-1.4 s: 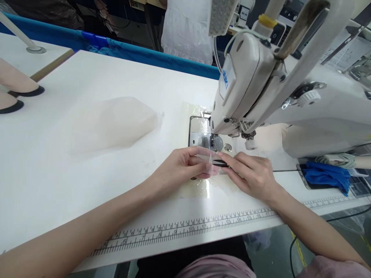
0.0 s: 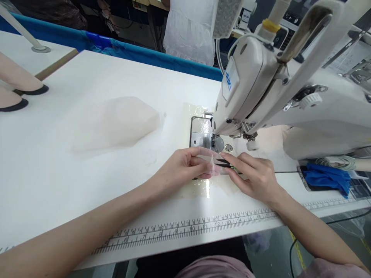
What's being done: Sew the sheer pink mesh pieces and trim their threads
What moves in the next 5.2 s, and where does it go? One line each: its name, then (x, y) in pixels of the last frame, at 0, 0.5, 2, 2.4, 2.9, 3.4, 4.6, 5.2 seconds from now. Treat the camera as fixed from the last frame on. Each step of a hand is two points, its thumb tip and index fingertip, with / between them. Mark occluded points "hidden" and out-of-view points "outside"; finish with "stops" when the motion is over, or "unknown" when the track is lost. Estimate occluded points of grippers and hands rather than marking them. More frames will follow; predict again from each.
green-handled thread snips: (230, 165) (229, 166) (232, 166) (230, 164) (238, 165) (236, 166) stops
sheer pink mesh piece: (211, 164) (211, 165) (212, 165) (211, 166) (214, 167) (215, 171) stops
left hand: (219, 164)/(219, 157) (218, 163)/(219, 157) (217, 162)/(216, 164) (218, 161)/(215, 168) (220, 172)/(214, 170) (224, 178)/(218, 172) (224, 162)/(216, 173) (223, 162)/(216, 174)
right hand: (230, 168)/(223, 155) (229, 168)/(222, 156) (232, 167)/(226, 156) (230, 166)/(225, 155) (220, 170)/(217, 163) (220, 166)/(223, 172) (229, 167)/(228, 157) (229, 167)/(228, 157)

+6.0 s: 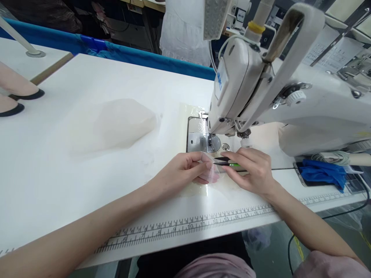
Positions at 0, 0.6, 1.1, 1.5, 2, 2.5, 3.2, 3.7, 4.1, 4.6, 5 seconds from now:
left hand: (218, 161)/(213, 174) (216, 162)/(214, 173) (216, 161)/(212, 172) (216, 161)/(212, 172) (217, 161)/(212, 172) (217, 161)/(213, 172) (217, 160)/(212, 172) (217, 161)/(213, 171) (216, 164)/(213, 166) stops

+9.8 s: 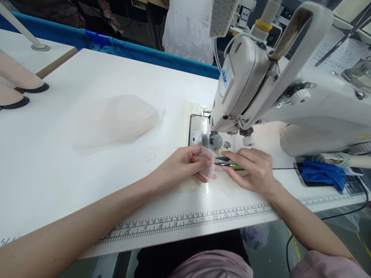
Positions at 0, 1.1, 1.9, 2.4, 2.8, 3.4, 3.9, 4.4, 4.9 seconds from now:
left hand: (217, 162)/(214, 163) (218, 166)/(214, 166) (219, 160)/(215, 167) (219, 161)/(216, 169) (219, 160)/(215, 171) (219, 162)/(216, 172) (220, 164)/(214, 174) (220, 161)/(216, 172) (218, 166)/(214, 175)

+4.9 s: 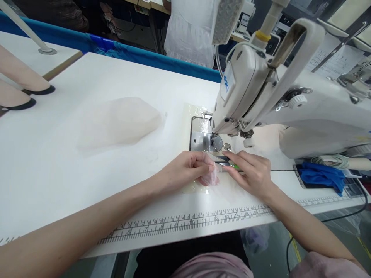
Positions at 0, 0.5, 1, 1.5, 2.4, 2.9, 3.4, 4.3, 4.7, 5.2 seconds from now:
green-handled thread snips: (230, 162) (231, 163) (231, 161) (235, 160) (229, 188) (241, 167) (236, 161) (232, 161) stops
sheer pink mesh piece: (212, 173) (212, 171) (212, 170) (212, 168) (213, 163) (220, 173) (220, 179) stops
left hand: (219, 167)/(215, 176) (220, 162)/(216, 175) (219, 159)/(217, 174) (220, 160)/(217, 170) (213, 152)/(208, 143) (220, 170)/(217, 173) (220, 161)/(216, 168) (219, 158)/(217, 163) stops
right hand: (225, 165)/(225, 154) (226, 165)/(225, 157) (227, 164)/(227, 155) (228, 163)/(229, 153) (233, 171)/(219, 175) (226, 168)/(227, 170) (224, 166)/(223, 158) (227, 164)/(225, 153) stops

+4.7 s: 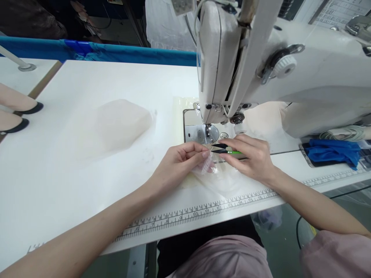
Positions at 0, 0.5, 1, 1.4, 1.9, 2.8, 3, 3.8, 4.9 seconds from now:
green-handled thread snips: (228, 150) (227, 151) (227, 151) (235, 147) (229, 155) (238, 153) (248, 145) (238, 151) (259, 165)
sheer pink mesh piece: (214, 171) (213, 171) (213, 172) (216, 173) (219, 179) (217, 185) (208, 183) (214, 185) (221, 194)
left hand: (211, 152)/(212, 157) (211, 151)/(212, 156) (211, 151)/(212, 157) (213, 157)/(212, 162) (217, 158)/(214, 163) (217, 166)/(212, 172) (212, 162)/(207, 169) (215, 169)/(214, 176) (221, 177)/(212, 175)
right hand: (222, 155)/(220, 143) (222, 156)/(219, 144) (221, 157)/(218, 145) (222, 152)/(218, 146) (219, 159)/(216, 156) (229, 157)/(228, 160) (235, 147)/(232, 147) (228, 164)/(230, 170) (239, 179)/(236, 163)

